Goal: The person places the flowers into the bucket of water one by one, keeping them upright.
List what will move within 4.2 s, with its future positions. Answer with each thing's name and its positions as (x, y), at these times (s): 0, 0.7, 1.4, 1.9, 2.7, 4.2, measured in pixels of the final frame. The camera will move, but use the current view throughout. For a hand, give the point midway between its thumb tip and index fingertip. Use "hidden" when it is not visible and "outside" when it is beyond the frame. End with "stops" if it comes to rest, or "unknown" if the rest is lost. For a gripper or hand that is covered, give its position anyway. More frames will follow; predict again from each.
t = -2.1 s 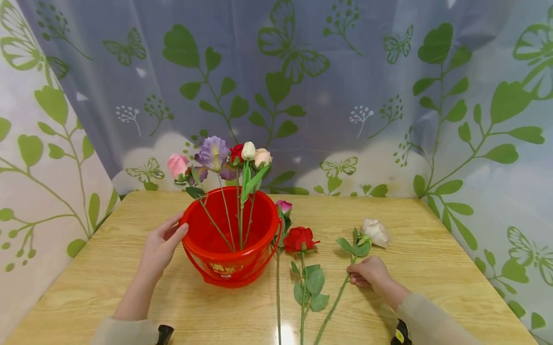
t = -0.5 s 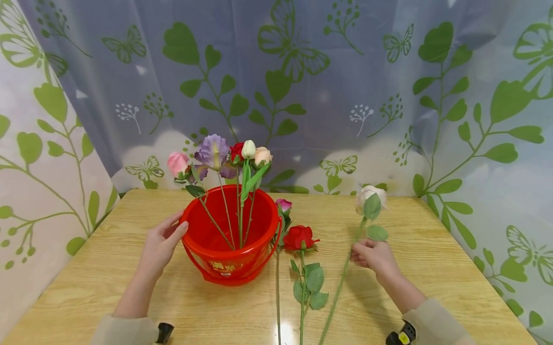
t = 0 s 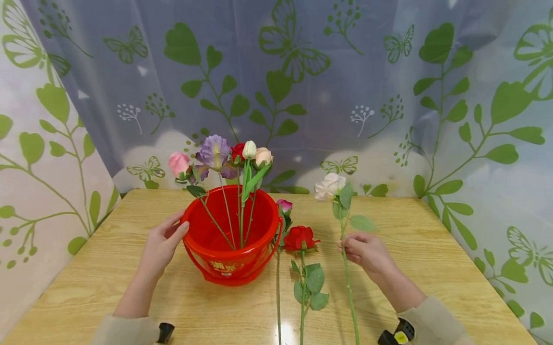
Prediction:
white rose with leafy stem: (343, 241) (331, 215) (329, 173) (320, 137) (283, 166) (269, 194)
right hand: (338, 237) (329, 210) (327, 168) (318, 138) (282, 167) (269, 200)

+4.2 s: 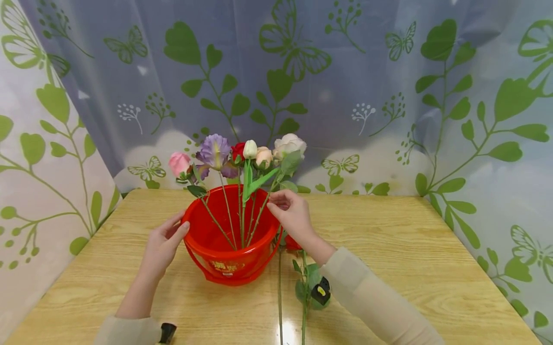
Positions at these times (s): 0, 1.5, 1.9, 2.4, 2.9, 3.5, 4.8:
right hand: (269, 200) (300, 255) (307, 279) (310, 307) (308, 307) (299, 306) (306, 299)

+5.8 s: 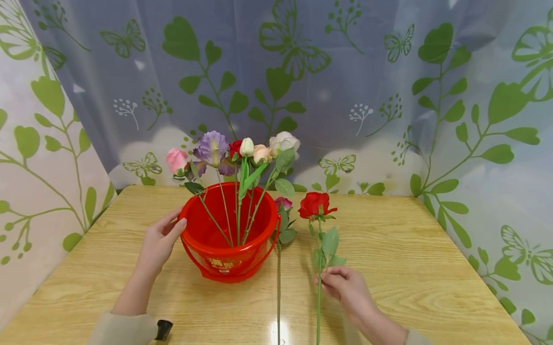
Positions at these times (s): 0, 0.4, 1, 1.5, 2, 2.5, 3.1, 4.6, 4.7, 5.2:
large red rose with leafy stem: (321, 259) (328, 240) (333, 205) (331, 171) (313, 140) (271, 148) (247, 177) (218, 195) stops
right hand: (319, 269) (324, 258) (328, 227) (323, 198) (304, 172) (270, 171) (251, 202) (252, 209) (257, 211) (279, 223)

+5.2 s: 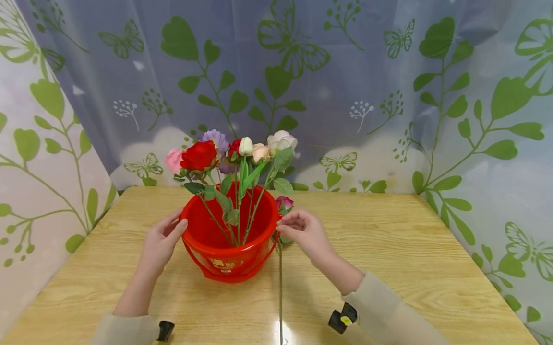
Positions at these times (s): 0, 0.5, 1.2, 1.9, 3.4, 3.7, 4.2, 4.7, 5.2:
magenta rose with long stem: (281, 265) (281, 265) (281, 265) (281, 265) (286, 259) (290, 254) (298, 241) (313, 210) (333, 156)
right hand: (279, 223) (289, 236) (289, 251) (281, 257) (287, 255) (290, 250) (296, 238) (309, 208) (326, 158)

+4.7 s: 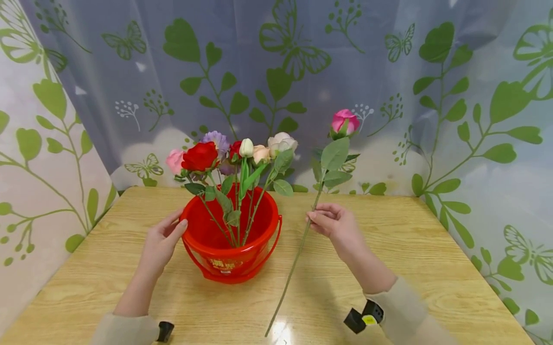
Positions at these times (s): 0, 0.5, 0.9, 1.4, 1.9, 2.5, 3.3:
magenta rose with long stem: (313, 211) (333, 158) (323, 151) (278, 175) (262, 184) (252, 186) (256, 191)
right hand: (309, 209) (326, 160) (316, 153) (275, 180) (260, 190) (252, 191) (254, 196)

